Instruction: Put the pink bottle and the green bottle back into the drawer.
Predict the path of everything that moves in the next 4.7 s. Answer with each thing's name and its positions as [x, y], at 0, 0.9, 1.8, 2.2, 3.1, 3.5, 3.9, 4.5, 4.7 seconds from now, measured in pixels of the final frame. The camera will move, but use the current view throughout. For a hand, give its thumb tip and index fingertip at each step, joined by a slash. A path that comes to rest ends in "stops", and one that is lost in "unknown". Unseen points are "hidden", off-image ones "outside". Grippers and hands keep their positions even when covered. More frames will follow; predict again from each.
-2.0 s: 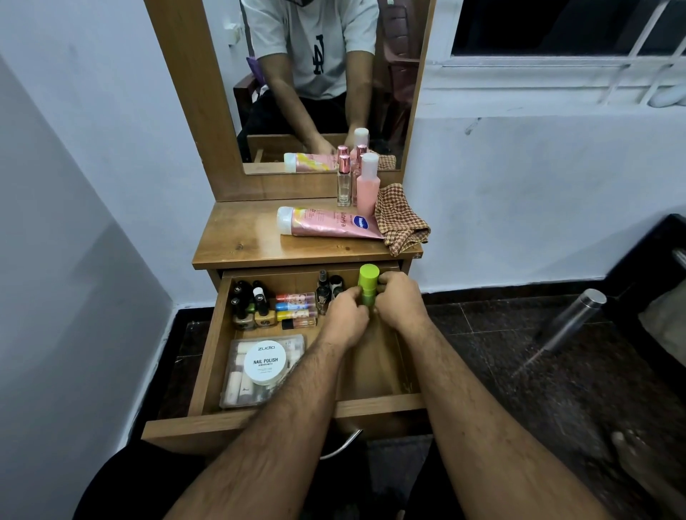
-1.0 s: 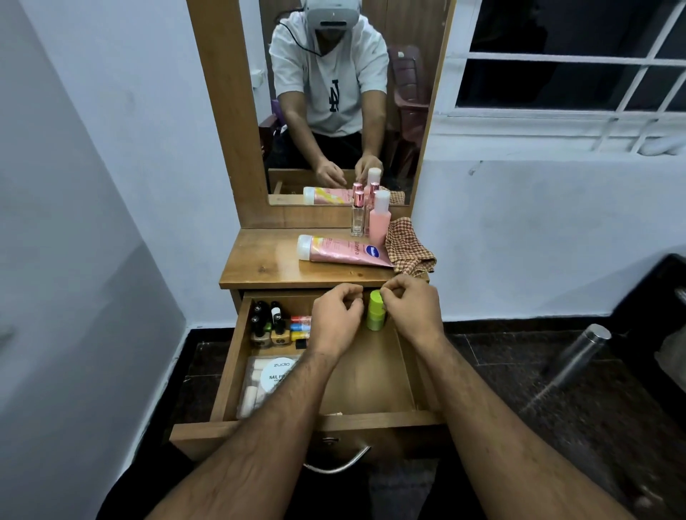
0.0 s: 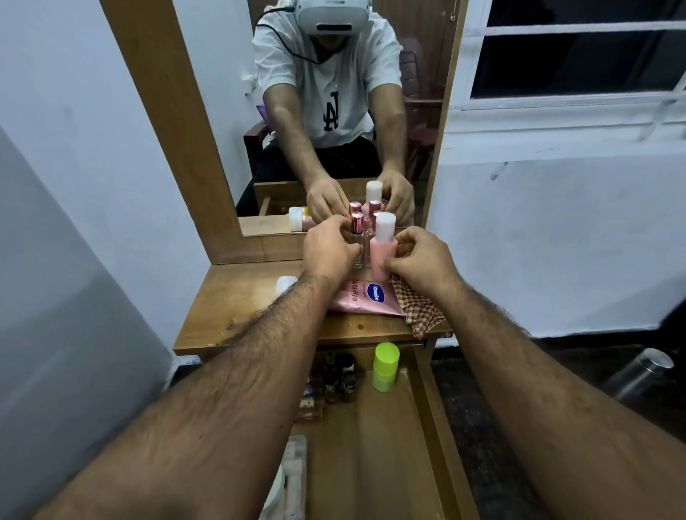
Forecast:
pink bottle with white cap: [383, 247] [382, 237] [368, 444] [370, 452] [363, 457] [356, 452] stops
slim clear perfume bottle with rose cap: [357, 241] [332, 242] [335, 438] [336, 446] [333, 448] [333, 447] [334, 445] [333, 453] [333, 453]
left hand: [357, 243]/[348, 220] [338, 243]/[318, 229] [341, 435]/[326, 434] [341, 439]/[328, 440] [326, 439]/[321, 437] [326, 437]/[321, 434] [327, 438]/[321, 435] [332, 422]/[334, 411] [340, 384]/[339, 365]
right hand: [382, 258]/[391, 242] [377, 254]/[388, 245] [365, 451]/[381, 431] [366, 458]/[382, 437] [368, 457]/[372, 443] [363, 453]/[370, 440] [363, 452]/[369, 437] [362, 425]/[369, 421] [369, 385]/[369, 387]

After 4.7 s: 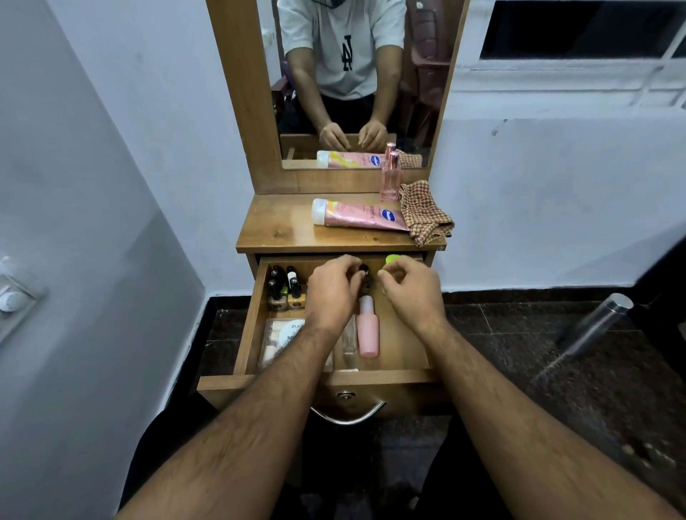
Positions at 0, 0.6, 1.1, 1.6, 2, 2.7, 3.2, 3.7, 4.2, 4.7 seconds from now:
pink glass perfume bottle: [390, 178] [392, 177] [392, 166] [397, 186] [387, 271] [385, 310] [388, 326] stops
left hand: [360, 270]/[360, 259] [386, 175]/[382, 157] [386, 164]/[385, 148] [392, 189]/[385, 175] [380, 270]/[379, 259] [361, 311]/[361, 302] [363, 319]/[360, 306] [367, 322]/[360, 316] [369, 326]/[356, 318] [353, 325]/[351, 319]
right hand: [381, 271]/[381, 273] [399, 181]/[402, 172] [394, 171]/[397, 161] [400, 196]/[406, 187] [389, 272]/[394, 265] [388, 304]/[392, 303] [395, 308]/[394, 307] [396, 323]/[394, 316] stops

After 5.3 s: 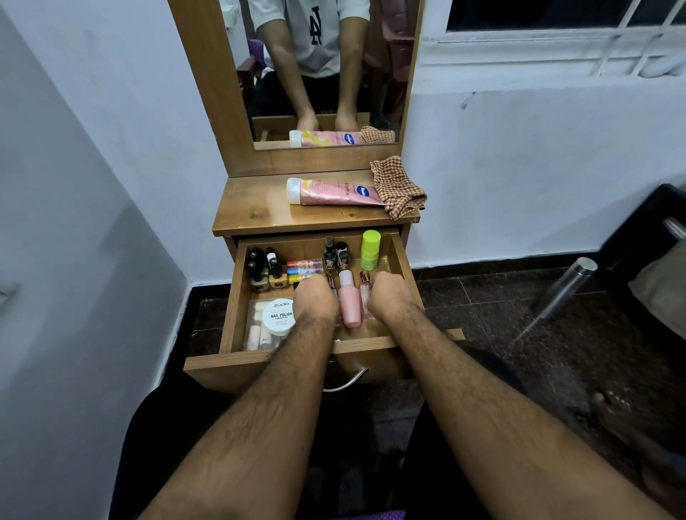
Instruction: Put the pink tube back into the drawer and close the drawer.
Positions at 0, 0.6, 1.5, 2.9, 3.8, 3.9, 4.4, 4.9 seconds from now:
pink lotion tube: [333, 193] [333, 193] [311, 171] [344, 323] [341, 329] stops
left hand: [325, 295]/[327, 294] [309, 203]/[304, 197] [289, 155]/[285, 165] [323, 320]/[314, 305] [328, 331]/[323, 313] [329, 331]/[323, 313] [327, 329]/[325, 317] [329, 317]/[325, 306]
right hand: [374, 299]/[372, 291] [357, 208]/[357, 202] [329, 202]/[330, 170] [366, 310]/[355, 297] [369, 315]/[357, 309] [368, 313]/[357, 308] [363, 312]/[362, 313] [367, 301]/[366, 304]

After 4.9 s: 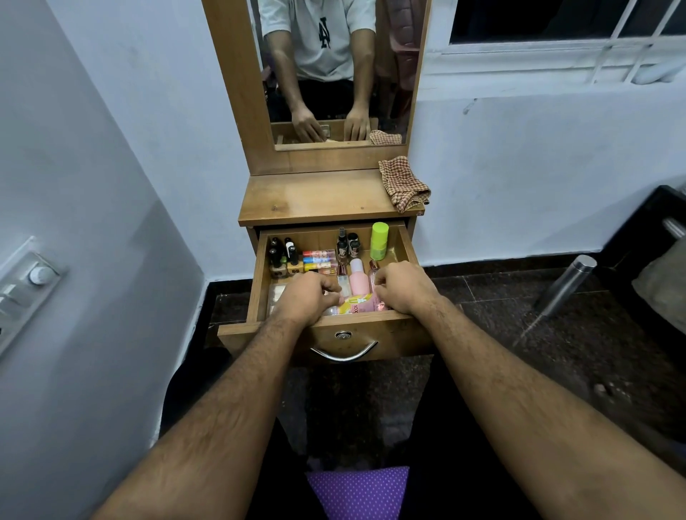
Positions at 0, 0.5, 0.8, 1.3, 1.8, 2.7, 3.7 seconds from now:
wooden drawer with metal handle: [343, 336] [343, 336] [343, 336] [343, 334] [340, 299] [336, 259] [334, 240]
left hand: [343, 297]/[338, 287] [334, 279]/[325, 270] [320, 303]/[311, 281] [329, 330]/[301, 290] [327, 291]/[304, 256] [288, 261]/[269, 254] [309, 257]/[279, 228]
right hand: [376, 283]/[376, 286] [375, 269]/[377, 271] [366, 303]/[372, 279] [372, 311]/[389, 275] [364, 273]/[381, 245] [373, 243]/[378, 253] [350, 258]/[373, 225]

